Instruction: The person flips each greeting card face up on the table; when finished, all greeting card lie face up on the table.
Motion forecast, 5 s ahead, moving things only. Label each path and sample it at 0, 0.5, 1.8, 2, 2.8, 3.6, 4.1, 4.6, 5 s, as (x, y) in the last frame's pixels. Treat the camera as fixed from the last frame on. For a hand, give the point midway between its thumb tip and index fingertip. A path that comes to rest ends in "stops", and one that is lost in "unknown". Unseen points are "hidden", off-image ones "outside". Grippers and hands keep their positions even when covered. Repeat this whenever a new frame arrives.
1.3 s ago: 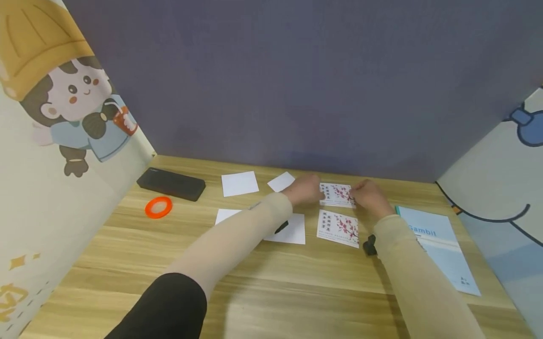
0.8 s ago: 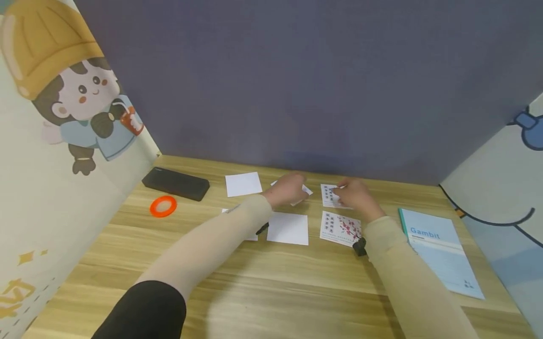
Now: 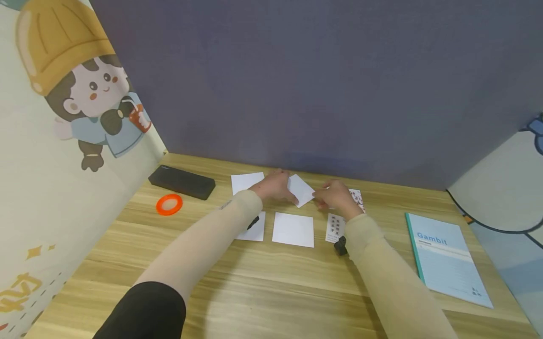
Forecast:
left hand: (296, 190) (298, 190) (300, 189) (299, 189) (296, 189) (287, 184) (287, 183) (285, 175) (286, 174)
right hand: (321, 191) (317, 200) (315, 201) (315, 201) (315, 200) (317, 192) (318, 183) (318, 176) (320, 173)

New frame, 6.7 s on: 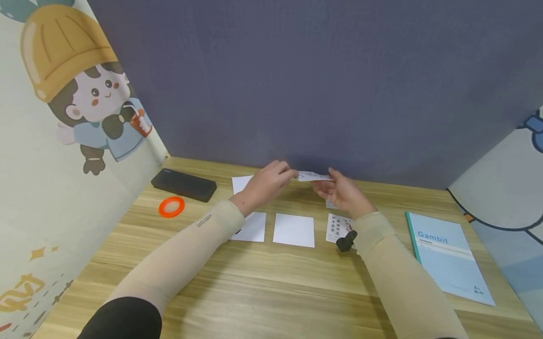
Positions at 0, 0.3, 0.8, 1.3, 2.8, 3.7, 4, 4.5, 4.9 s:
white greeting card with red blossom print: (312, 176) (310, 181) (306, 188) (304, 188) (303, 183) (296, 186) (295, 187) (293, 191) (293, 194)
left hand: (295, 176) (296, 184) (291, 188) (289, 188) (285, 172) (284, 182) (284, 182) (283, 187) (281, 193)
right hand: (329, 172) (325, 175) (319, 181) (318, 182) (321, 178) (314, 182) (313, 184) (308, 194) (309, 198)

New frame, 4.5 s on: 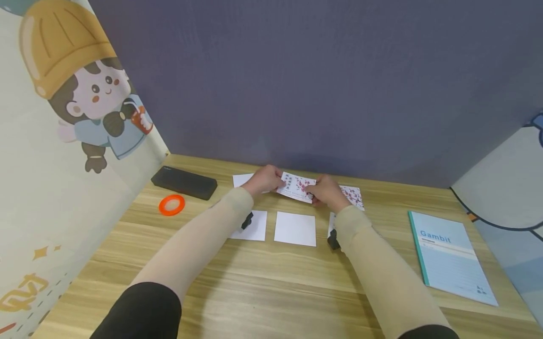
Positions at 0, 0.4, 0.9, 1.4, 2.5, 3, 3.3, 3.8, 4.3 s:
left hand: (286, 183) (284, 189) (284, 190) (287, 190) (295, 193) (290, 222) (288, 229) stops
right hand: (311, 190) (312, 194) (313, 197) (312, 198) (311, 188) (313, 207) (313, 216) (313, 224) (312, 226)

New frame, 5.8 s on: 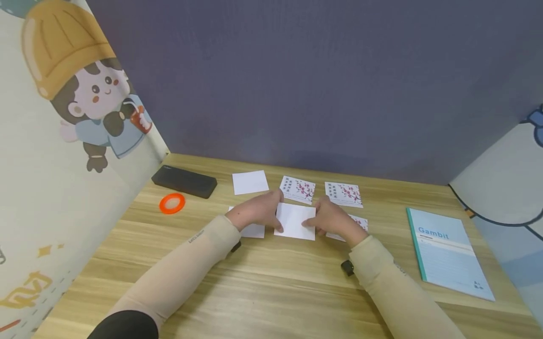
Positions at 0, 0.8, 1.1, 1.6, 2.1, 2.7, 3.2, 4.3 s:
white greeting card with red blossom print: (295, 221) (292, 214) (291, 209) (294, 198) (294, 197) (296, 192) (297, 193) (297, 200)
left hand: (285, 217) (281, 206) (280, 200) (283, 189) (283, 193) (283, 191) (281, 197) (279, 203)
right hand: (312, 218) (310, 207) (311, 202) (316, 191) (316, 193) (317, 189) (316, 192) (311, 195)

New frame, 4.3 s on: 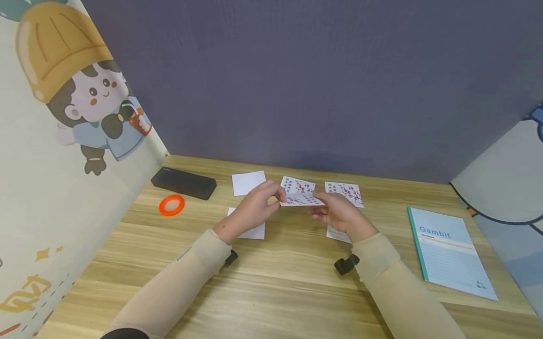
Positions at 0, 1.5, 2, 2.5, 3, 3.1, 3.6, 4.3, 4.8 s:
white greeting card with red blossom print: (301, 200) (304, 199) (297, 201) (298, 218) (297, 222) (297, 220) (298, 219) (297, 221) (291, 213)
left hand: (283, 203) (276, 182) (282, 190) (284, 208) (284, 225) (285, 227) (287, 234) (287, 218) (251, 218)
right hand: (316, 194) (319, 192) (317, 193) (314, 211) (313, 216) (313, 215) (313, 211) (311, 208) (276, 210)

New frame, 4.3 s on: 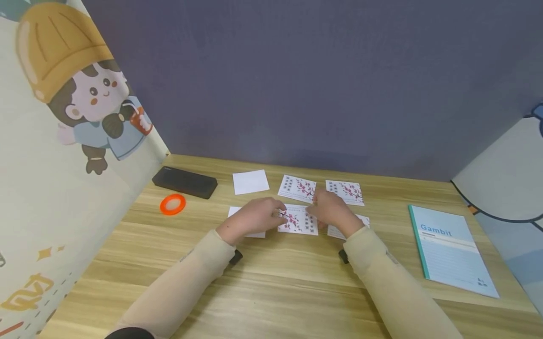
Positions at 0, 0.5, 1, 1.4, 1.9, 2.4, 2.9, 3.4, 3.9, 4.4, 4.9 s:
plain white greeting card: (241, 218) (241, 218) (240, 222) (242, 221) (243, 222) (242, 221) (242, 220) (243, 217) (245, 209) (250, 199) (255, 187)
left hand: (288, 217) (252, 217) (236, 222) (234, 221) (233, 222) (231, 222) (231, 220) (231, 211) (233, 202) (237, 193) (244, 193)
right hand: (312, 207) (277, 209) (263, 213) (260, 221) (261, 222) (261, 222) (262, 220) (264, 212) (265, 204) (272, 191) (276, 187)

